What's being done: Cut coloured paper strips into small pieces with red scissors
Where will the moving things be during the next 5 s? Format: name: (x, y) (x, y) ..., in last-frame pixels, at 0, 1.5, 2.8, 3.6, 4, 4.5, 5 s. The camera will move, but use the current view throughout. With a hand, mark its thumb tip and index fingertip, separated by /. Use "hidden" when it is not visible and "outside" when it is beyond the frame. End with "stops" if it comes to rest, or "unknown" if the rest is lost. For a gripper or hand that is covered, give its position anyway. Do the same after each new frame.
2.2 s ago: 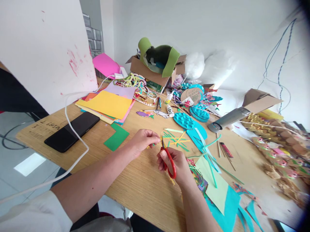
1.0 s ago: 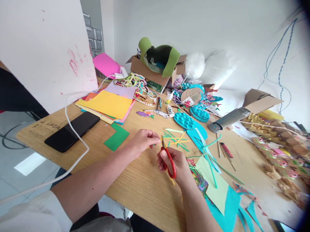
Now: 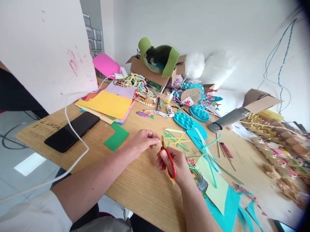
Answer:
yellow paper strip: (162, 140) (162, 140) (163, 141) (163, 143) (164, 144) (165, 146) (167, 147)

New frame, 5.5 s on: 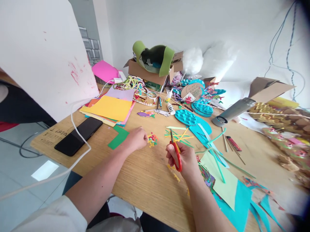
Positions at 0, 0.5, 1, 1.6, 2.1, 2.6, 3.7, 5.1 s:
red-handled scissors: (175, 153) (177, 152) (178, 154) (169, 160) (185, 155) (208, 150) (202, 148) (179, 148)
yellow paper strip: (176, 146) (178, 146) (179, 145) (169, 149) (169, 139) (160, 177) stops
small yellow paper piece: hidden hidden hidden hidden hidden hidden (147, 137) (161, 140)
left hand: (146, 141)/(147, 142) (143, 138)/(144, 140) (151, 137)/(151, 138) (164, 145)/(168, 137) (163, 140)/(162, 137) (160, 150)/(163, 151) (146, 141)/(144, 146) (162, 140)/(160, 143)
right hand: (165, 145)/(168, 152) (166, 144)/(168, 151) (166, 147)/(170, 152) (157, 158)/(166, 160) (178, 148)/(176, 151) (206, 141)/(194, 145) (196, 139)/(190, 143) (167, 144)/(170, 144)

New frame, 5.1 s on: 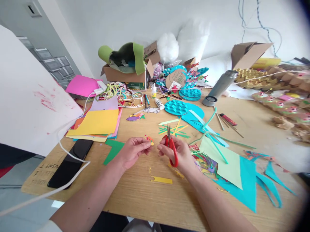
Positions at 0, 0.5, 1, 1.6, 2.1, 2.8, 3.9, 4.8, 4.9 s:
red-handled scissors: (170, 147) (171, 148) (169, 149) (166, 150) (163, 155) stops
small yellow paper piece: (152, 144) (157, 149) (156, 147) (152, 144) (155, 137) (153, 137) (152, 140) (153, 137) (153, 137)
left hand: (152, 144)/(152, 147) (157, 149)/(157, 153) (157, 149)/(155, 150) (154, 145)/(152, 146) (154, 137)/(152, 138) (153, 140)/(152, 141) stops
right hand: (157, 147)/(162, 145) (156, 149)/(162, 145) (155, 148)/(160, 145) (158, 144)/(158, 148) (153, 150)/(156, 154) (148, 153)/(156, 157) stops

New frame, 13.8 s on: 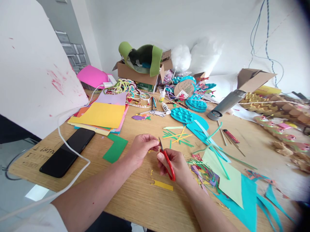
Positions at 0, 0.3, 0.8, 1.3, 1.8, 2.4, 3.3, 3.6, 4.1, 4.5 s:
red-handled scissors: (167, 160) (167, 161) (167, 161) (167, 161) (167, 161) (167, 161) (184, 158) (194, 177) (199, 219) (166, 226)
small yellow paper piece: (159, 141) (159, 141) (159, 141) (159, 141) (159, 141) (158, 141) (147, 141) hidden hidden hidden
left hand: (161, 142)/(159, 144) (160, 142)/(159, 144) (161, 143)/(159, 145) (160, 142)/(159, 144) (160, 142)/(158, 144) (160, 141)/(158, 143) (147, 142)/(146, 143) (149, 139)/(148, 140) (165, 166)/(164, 167) (157, 144)/(159, 143)
right hand: (155, 155)/(161, 163) (154, 155)/(161, 163) (155, 155)/(161, 163) (155, 156)/(161, 164) (154, 155)/(161, 163) (153, 156)/(162, 163) (177, 147)/(175, 162) (193, 155)/(187, 177) (183, 196)/(186, 200) (158, 221)/(161, 212)

